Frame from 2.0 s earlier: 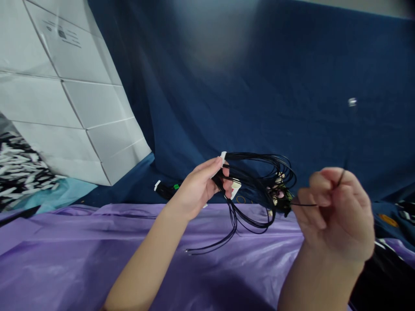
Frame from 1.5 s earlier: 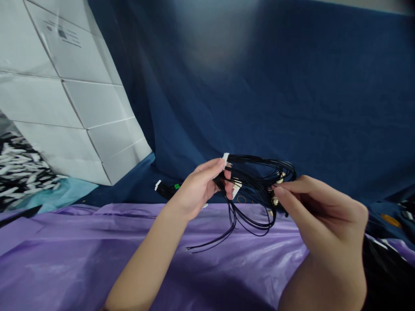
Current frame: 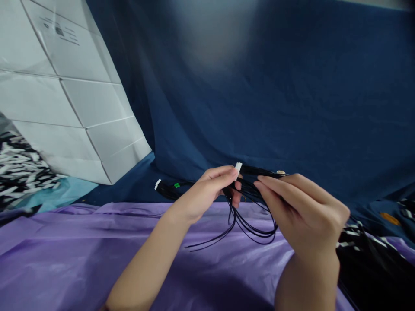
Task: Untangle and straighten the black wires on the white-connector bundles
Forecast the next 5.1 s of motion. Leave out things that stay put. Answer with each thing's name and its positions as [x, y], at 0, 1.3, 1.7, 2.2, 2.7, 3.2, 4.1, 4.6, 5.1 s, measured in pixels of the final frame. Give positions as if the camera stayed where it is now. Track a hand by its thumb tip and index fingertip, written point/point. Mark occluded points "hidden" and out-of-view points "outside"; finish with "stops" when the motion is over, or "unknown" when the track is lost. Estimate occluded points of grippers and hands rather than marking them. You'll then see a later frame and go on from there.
black wire bundle with white connectors: [250, 186] [249, 165] [252, 167] [253, 168] [252, 168] [251, 166] [246, 161] [243, 161] [249, 175]
left hand: [240, 169]/[240, 187] [218, 152]/[227, 167] [225, 154]/[234, 170] [226, 154]/[233, 172] [224, 154]/[232, 170] [224, 152]/[231, 170] [218, 150]/[227, 165] [219, 150]/[226, 163] [232, 159]/[233, 172]
right hand: [262, 188]/[259, 184] [239, 190]/[238, 192] [240, 187]/[237, 188] [241, 186]/[237, 186] [240, 187]/[237, 187] [239, 187]/[235, 184] [249, 183]/[251, 190] [334, 169]/[330, 165] [369, 170]/[354, 166]

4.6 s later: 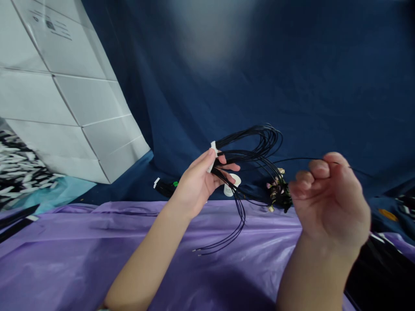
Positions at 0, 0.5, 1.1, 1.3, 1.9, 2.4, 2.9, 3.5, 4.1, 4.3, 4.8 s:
black wire bundle with white connectors: [240, 157] [246, 171] [252, 178] [253, 179] [252, 181] [251, 183] [250, 181] [250, 186] [250, 188] [250, 188] [253, 180]
left hand: [216, 147]/[223, 160] [229, 156]/[231, 169] [236, 161]/[236, 178] [236, 162]/[237, 177] [238, 163]/[238, 177] [239, 168]/[239, 185] [235, 163]/[235, 175] [244, 168]/[241, 185] [241, 169]/[239, 190] [241, 170]/[238, 190] [234, 162]/[235, 182]
right hand: [333, 165]/[329, 161] [369, 165]/[353, 161] [284, 192]/[291, 207] [281, 192]/[285, 203] [283, 192]/[286, 203] [282, 194]/[286, 206] [278, 189]/[275, 184] [265, 185]/[258, 184] [265, 185]/[257, 185] [264, 185]/[257, 185] [274, 178]/[283, 165]

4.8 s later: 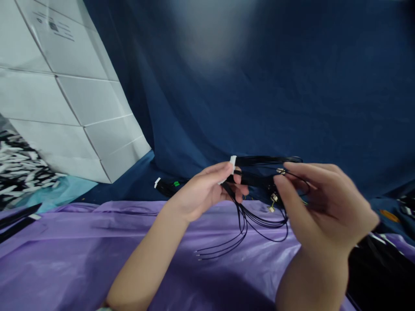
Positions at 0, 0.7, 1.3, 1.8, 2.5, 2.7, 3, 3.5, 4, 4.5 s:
black wire bundle with white connectors: [254, 181] [256, 171] [255, 167] [252, 163] [247, 163] [248, 168] [250, 174] [251, 180] stops
left hand: [235, 162]/[236, 182] [223, 156]/[229, 180] [223, 154]/[226, 180] [220, 147]/[224, 171] [224, 152]/[229, 169] [229, 156]/[231, 172] [231, 157]/[233, 174] [234, 160]/[233, 177] [235, 163]/[236, 181] [236, 163]/[236, 181]
right hand: [275, 179]/[284, 166] [246, 182]/[239, 182] [237, 187]/[233, 183] [240, 181]/[242, 182] [330, 185]/[313, 171] [337, 166]/[325, 165] [391, 171]/[376, 162] [278, 188]/[279, 189] [277, 185]/[275, 186] [277, 185]/[276, 186]

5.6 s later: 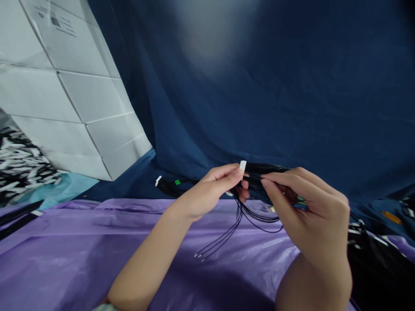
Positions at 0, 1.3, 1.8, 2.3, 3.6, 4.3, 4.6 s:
black wire bundle with white connectors: [255, 183] [251, 162] [254, 163] [249, 165] [256, 180] [254, 179] [254, 178]
left hand: [247, 169]/[247, 188] [228, 149]/[232, 164] [231, 151]/[237, 169] [230, 152]/[233, 169] [242, 163]/[243, 177] stops
right hand: [267, 183]/[260, 184] [244, 189]/[245, 187] [249, 180]/[247, 187] [351, 184]/[342, 167] [279, 184]/[282, 192] [273, 190]/[277, 199] [268, 193]/[273, 200]

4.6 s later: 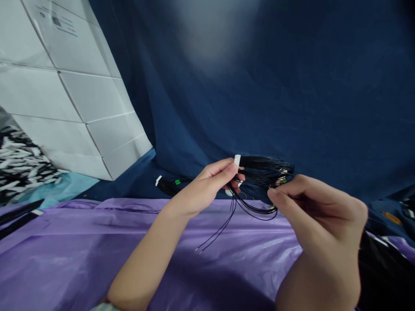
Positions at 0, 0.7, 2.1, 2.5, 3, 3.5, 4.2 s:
black wire bundle with white connectors: [254, 178] [254, 178] [254, 186] [256, 187] [252, 188] stops
left hand: [241, 163]/[245, 176] [240, 163]/[244, 176] [245, 170]/[244, 186] [248, 171]/[246, 187] stops
right hand: [269, 193]/[274, 200] [271, 191]/[275, 197] [268, 181]/[266, 183] [268, 179]/[266, 182] [261, 182]/[259, 185] [259, 187]/[254, 187] [257, 184]/[249, 187]

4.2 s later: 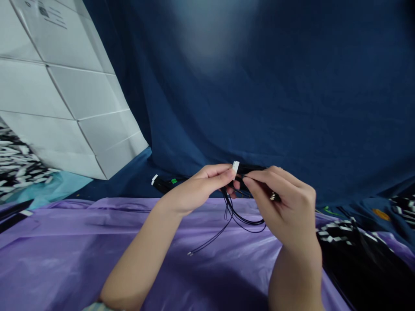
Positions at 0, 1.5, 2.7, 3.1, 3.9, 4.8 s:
black wire bundle with white connectors: [244, 187] [254, 166] [251, 173] [251, 174] [252, 179] [252, 180]
left hand: [241, 171]/[240, 187] [226, 150]/[228, 173] [231, 157]/[233, 174] [233, 159]/[235, 175] [237, 163]/[237, 178] [238, 165]/[237, 180]
right hand: [250, 181]/[243, 184] [237, 181]/[226, 177] [355, 163]/[333, 161] [333, 176]/[329, 167] [297, 183]/[299, 192] [286, 181]/[289, 193]

